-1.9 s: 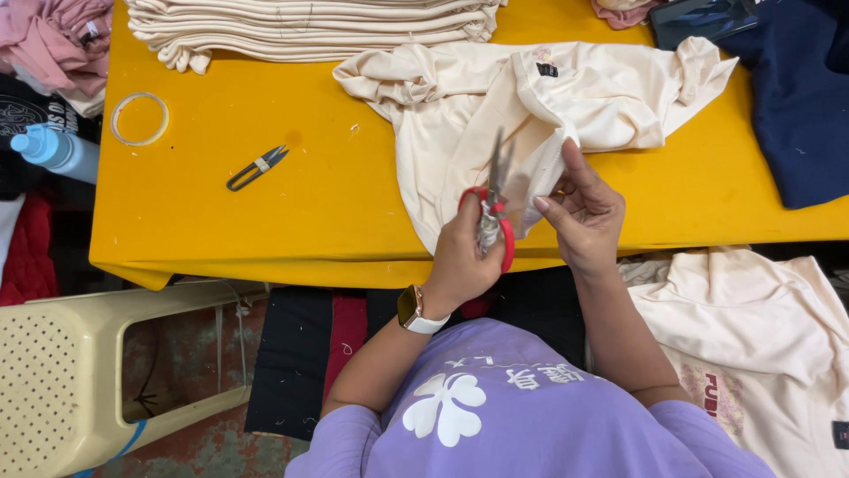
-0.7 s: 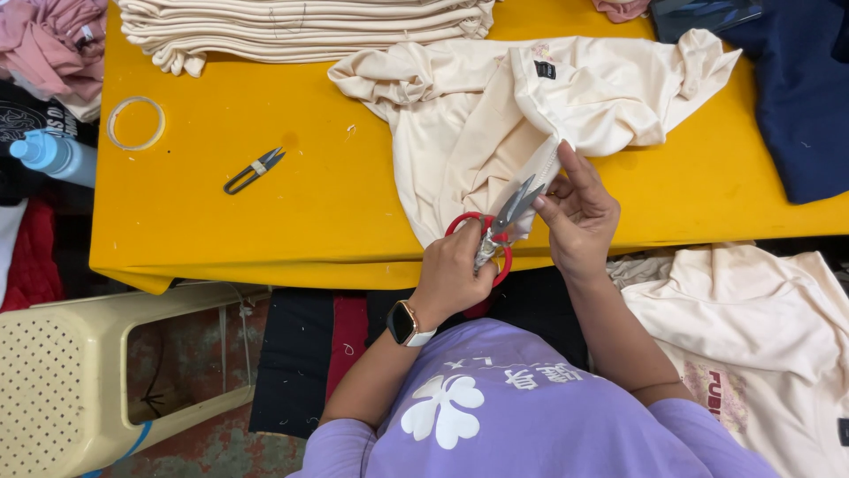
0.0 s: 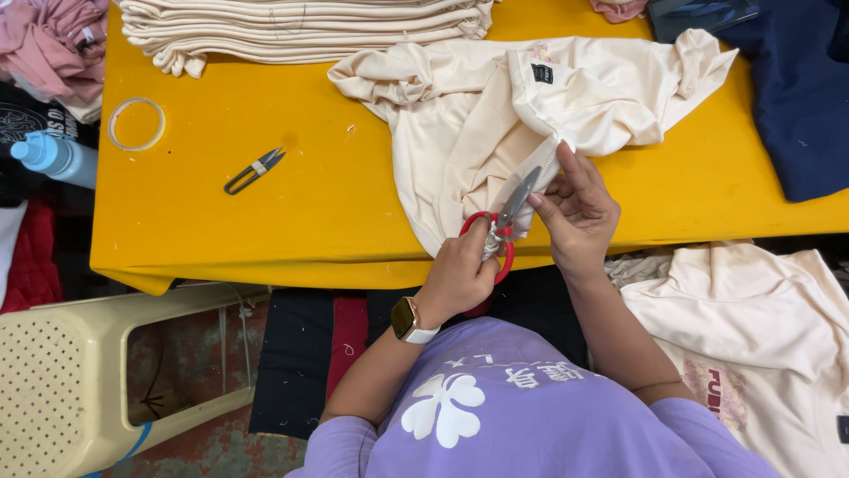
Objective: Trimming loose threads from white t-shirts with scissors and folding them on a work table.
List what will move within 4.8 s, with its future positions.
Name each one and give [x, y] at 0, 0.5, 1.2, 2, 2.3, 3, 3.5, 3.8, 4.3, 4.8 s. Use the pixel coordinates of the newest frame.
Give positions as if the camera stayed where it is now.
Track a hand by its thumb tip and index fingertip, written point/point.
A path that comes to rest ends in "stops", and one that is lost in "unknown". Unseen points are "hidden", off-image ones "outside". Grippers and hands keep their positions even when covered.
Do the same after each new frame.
red-handled scissors: [503, 222] [498, 226] [513, 223] [519, 225] [521, 224] [525, 222] [526, 226] [532, 220] stops
left hand: [490, 260]/[493, 243] [491, 262]/[483, 241] [497, 263]/[496, 241] [503, 264]/[505, 245] [505, 265]/[504, 244] [510, 262]/[510, 239] [513, 263]/[511, 242] [518, 260]/[517, 235] stops
right hand: [533, 195]/[572, 147] [538, 203]/[571, 147] [544, 201]/[577, 154] [553, 198]/[584, 156] [557, 198]/[590, 154] [561, 196]/[594, 152] [571, 191]/[598, 154] [562, 194]/[597, 147] stops

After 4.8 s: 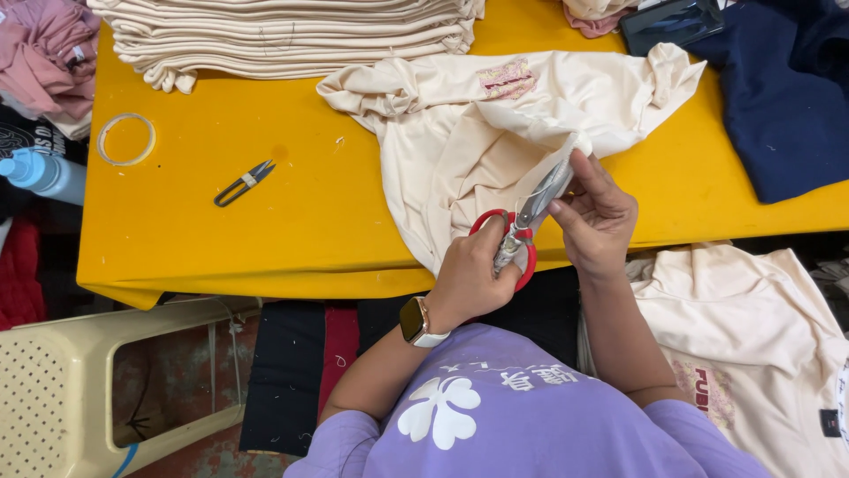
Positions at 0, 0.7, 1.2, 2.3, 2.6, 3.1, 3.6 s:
red-handled scissors: [523, 223] [525, 219] [518, 218] [333, 178] [269, 189] [262, 200] [262, 200]
cream FUBU t-shirt: [500, 126] [500, 126] [501, 127] [512, 142] [507, 150] [501, 145] [506, 151]
left hand: [513, 266]/[507, 244] [513, 261]/[512, 234] [515, 261]/[508, 236] [342, 204]/[322, 187] [260, 205]/[255, 194] [496, 266]/[497, 255] [415, 246]/[410, 272]
right hand: [550, 202]/[583, 155] [548, 205]/[584, 158] [552, 200]/[589, 153] [643, 209]/[652, 193] [621, 255]/[630, 234] [561, 250]/[569, 211] [644, 238]/[652, 218]

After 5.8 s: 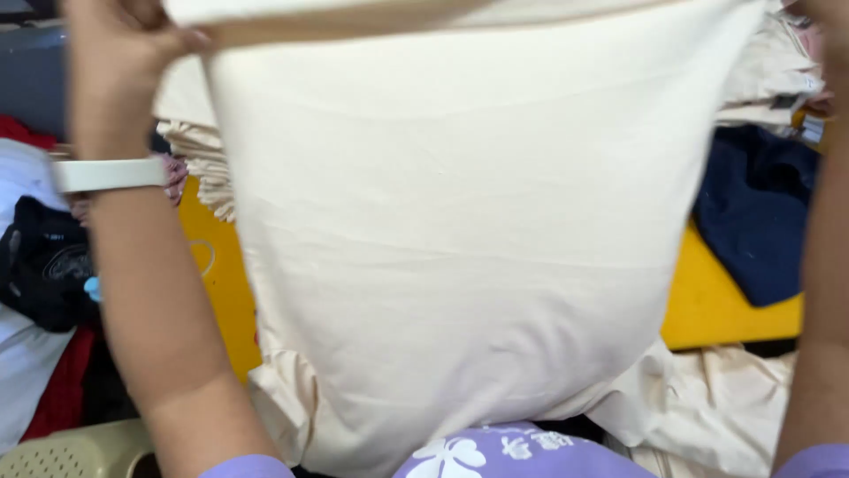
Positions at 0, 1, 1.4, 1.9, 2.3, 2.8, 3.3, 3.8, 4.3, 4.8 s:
cream FUBU t-shirt: [458, 226] [469, 208] [465, 197] [470, 232] [446, 239] [450, 225] [447, 214] [446, 214] [450, 215] [451, 209]
left hand: [188, 38]/outside [287, 31]/[285, 49] [299, 276]/[292, 288] [246, 319]/[237, 323] [267, 336]/[263, 338] [229, 328]/[230, 356] [246, 327]/[253, 342] [218, 334]/[229, 345] [226, 328]/[239, 346] [223, 328]/[238, 348]
right hand: outside [614, 26]/[625, 26] [640, 231]/[652, 253] [681, 287]/[694, 273] [644, 326]/[651, 316] [642, 250]/[657, 242] [603, 170]/[627, 156] [627, 293]/[631, 291] [607, 276]/[606, 274] [646, 282]/[637, 275]

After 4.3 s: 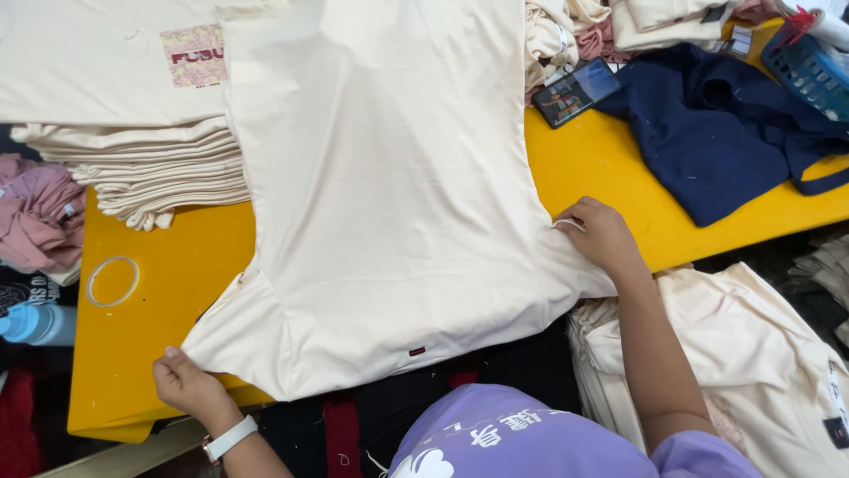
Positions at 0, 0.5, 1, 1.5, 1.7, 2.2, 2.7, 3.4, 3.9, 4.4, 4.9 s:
cream FUBU t-shirt: [391, 186] [392, 180] [381, 185] [383, 188] [381, 188] [380, 176] [368, 76] [346, 82] [435, 265] [425, 230] [417, 231]
left hand: [166, 350]/[186, 366] [161, 351]/[185, 369] [108, 379]/[137, 382] [151, 362]/[120, 355] [160, 354]/[146, 346] [115, 333]/[104, 333] [116, 105]/[131, 86] [16, 153]/[14, 123] [153, 245]/[75, 222] [294, 379]/[289, 342] [298, 356]/[294, 339]
right hand: [560, 225]/[559, 223] [599, 225]/[590, 219] [628, 241]/[629, 215] [621, 246]/[622, 237] [637, 240]/[637, 234] [641, 203]/[630, 193] [613, 65]/[546, 60] [684, 20]/outside [663, 97]/[652, 89] [628, 235]/[622, 228] [553, 267]/[549, 250]

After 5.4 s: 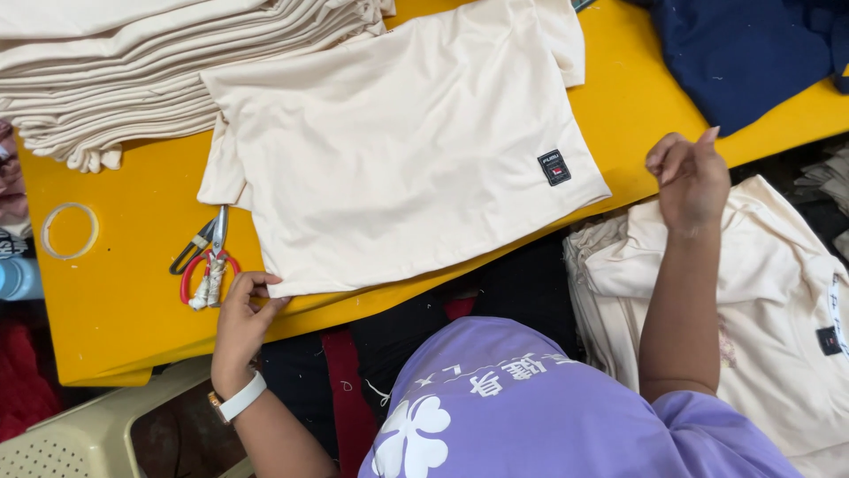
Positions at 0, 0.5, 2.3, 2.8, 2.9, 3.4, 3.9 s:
cream FUBU t-shirt: [405, 153] [403, 148] [413, 132] [426, 168] [429, 175] [443, 214] [450, 216]
left hand: [287, 300]/[277, 287] [289, 299]/[278, 286] outside unknown
right hand: [706, 130]/[666, 174] outside outside unknown

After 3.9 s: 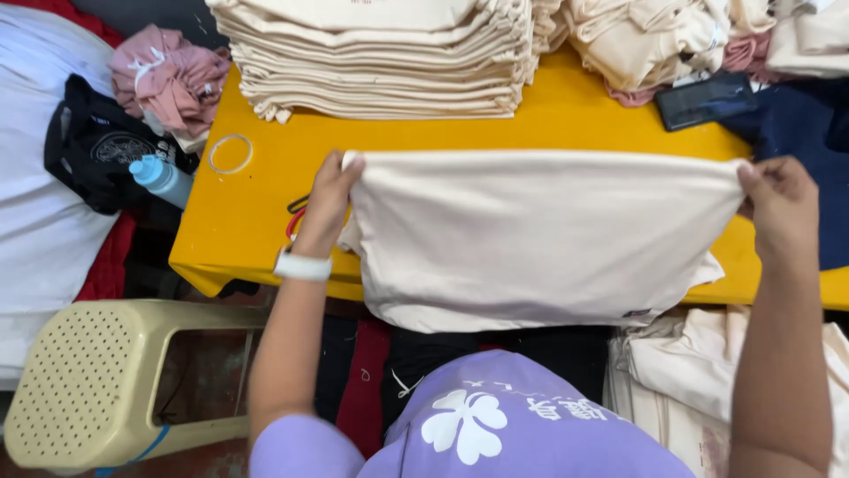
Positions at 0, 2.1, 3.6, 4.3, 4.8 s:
cream FUBU t-shirt: [531, 239] outside [373, 4] stops
cream FUBU t-shirt: [696, 378] hidden outside [558, 182] [529, 229]
left hand: [362, 161]/[344, 171] outside [657, 343]/[659, 345] [338, 34]/[340, 41] [360, 280]/[358, 280]
right hand: [739, 166]/[753, 171] outside [637, 400]/[693, 415] outside [680, 303]/[676, 293]

